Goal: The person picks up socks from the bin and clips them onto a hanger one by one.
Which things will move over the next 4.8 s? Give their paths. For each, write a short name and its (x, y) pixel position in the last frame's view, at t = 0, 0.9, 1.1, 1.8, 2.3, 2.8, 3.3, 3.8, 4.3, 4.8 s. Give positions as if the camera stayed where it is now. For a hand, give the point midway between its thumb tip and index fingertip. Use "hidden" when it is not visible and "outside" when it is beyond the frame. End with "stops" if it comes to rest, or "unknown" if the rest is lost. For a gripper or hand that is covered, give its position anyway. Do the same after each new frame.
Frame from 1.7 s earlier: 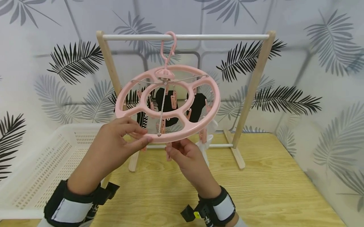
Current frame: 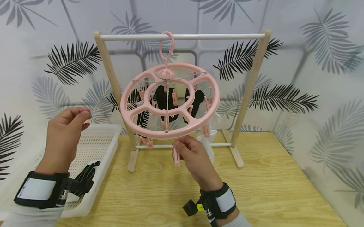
black sock with thin white stripes: (86, 175) (86, 175) (84, 183) (83, 184) (89, 161) (94, 147) (126, 165) (158, 182) (164, 179) (168, 177)

